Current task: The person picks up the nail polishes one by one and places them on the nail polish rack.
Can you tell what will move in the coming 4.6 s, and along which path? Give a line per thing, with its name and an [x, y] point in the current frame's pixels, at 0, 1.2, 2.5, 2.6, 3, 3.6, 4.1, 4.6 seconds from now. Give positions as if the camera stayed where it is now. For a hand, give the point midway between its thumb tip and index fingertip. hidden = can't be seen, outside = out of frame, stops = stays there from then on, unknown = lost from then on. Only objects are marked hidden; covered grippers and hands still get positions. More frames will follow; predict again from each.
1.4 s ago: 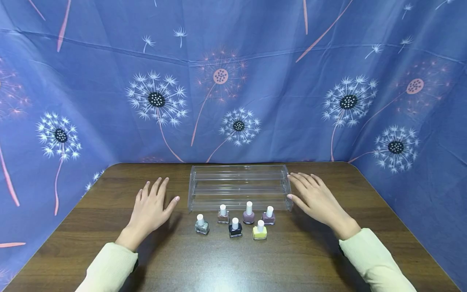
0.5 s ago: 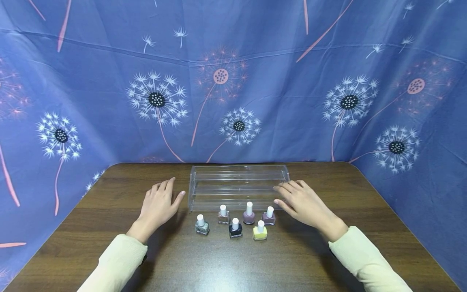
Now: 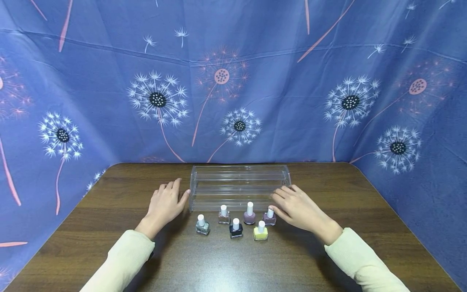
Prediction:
dark purple square nail polish bottle: [269, 217] [269, 218] [269, 217] [269, 216] [269, 212] [267, 202] [262, 193] [256, 188]
right hand: [275, 205] [274, 216] [275, 214] [275, 214] [276, 209] [273, 199] [269, 192] [262, 185]

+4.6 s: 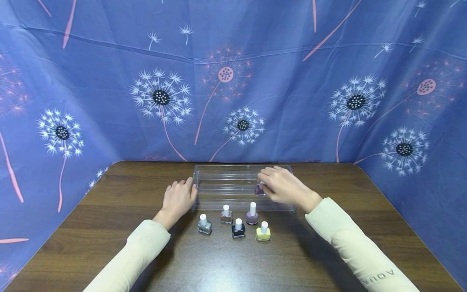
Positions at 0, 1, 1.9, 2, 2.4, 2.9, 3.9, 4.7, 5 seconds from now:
dark purple square nail polish bottle: [260, 188] [245, 176] [232, 167] [232, 167] [229, 166] stops
right hand: [266, 186] [249, 172] [236, 164] [235, 164] [233, 163] [230, 165] [227, 165] [231, 162] [234, 163]

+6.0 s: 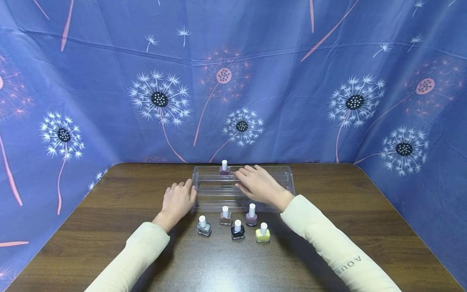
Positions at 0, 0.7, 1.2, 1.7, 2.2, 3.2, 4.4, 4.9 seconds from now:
mauve round nail polish bottle: [252, 216] [252, 216] [252, 216] [252, 216] [252, 216] [252, 217] [254, 207] [257, 197]
right hand: [239, 182] [244, 194] [248, 202] [250, 207] [252, 211] [255, 212] [258, 203] [262, 193]

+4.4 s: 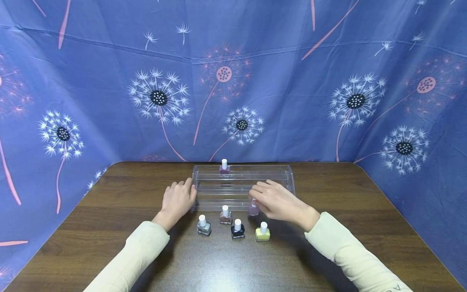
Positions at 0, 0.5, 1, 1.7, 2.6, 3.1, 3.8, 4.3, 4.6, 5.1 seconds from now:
mauve round nail polish bottle: [254, 207] [257, 197] [260, 188] [265, 175] [267, 163] [264, 167] stops
right hand: [258, 203] [262, 193] [266, 183] [271, 169] [273, 158] [270, 161] [266, 162] stops

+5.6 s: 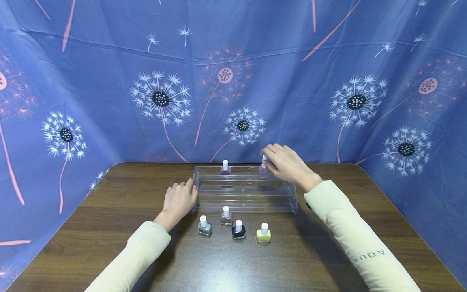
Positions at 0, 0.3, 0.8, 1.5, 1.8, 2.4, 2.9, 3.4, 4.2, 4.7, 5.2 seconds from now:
right hand: [268, 159] [270, 164] [268, 177] [265, 196] [266, 202] [264, 214] [262, 223] [263, 231] [267, 234] [268, 234] [266, 230]

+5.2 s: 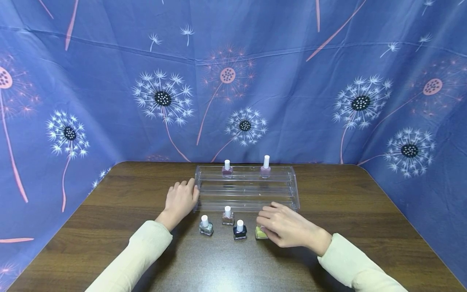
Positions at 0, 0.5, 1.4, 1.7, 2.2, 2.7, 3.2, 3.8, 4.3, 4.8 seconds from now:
yellow nail polish bottle: [261, 231] [259, 222] [253, 203] [250, 197] [245, 192] [239, 187] [233, 182] [228, 182] [226, 184] [226, 185]
right hand: [268, 231] [265, 221] [258, 202] [255, 196] [250, 190] [243, 185] [236, 179] [230, 178] [229, 181] [229, 182]

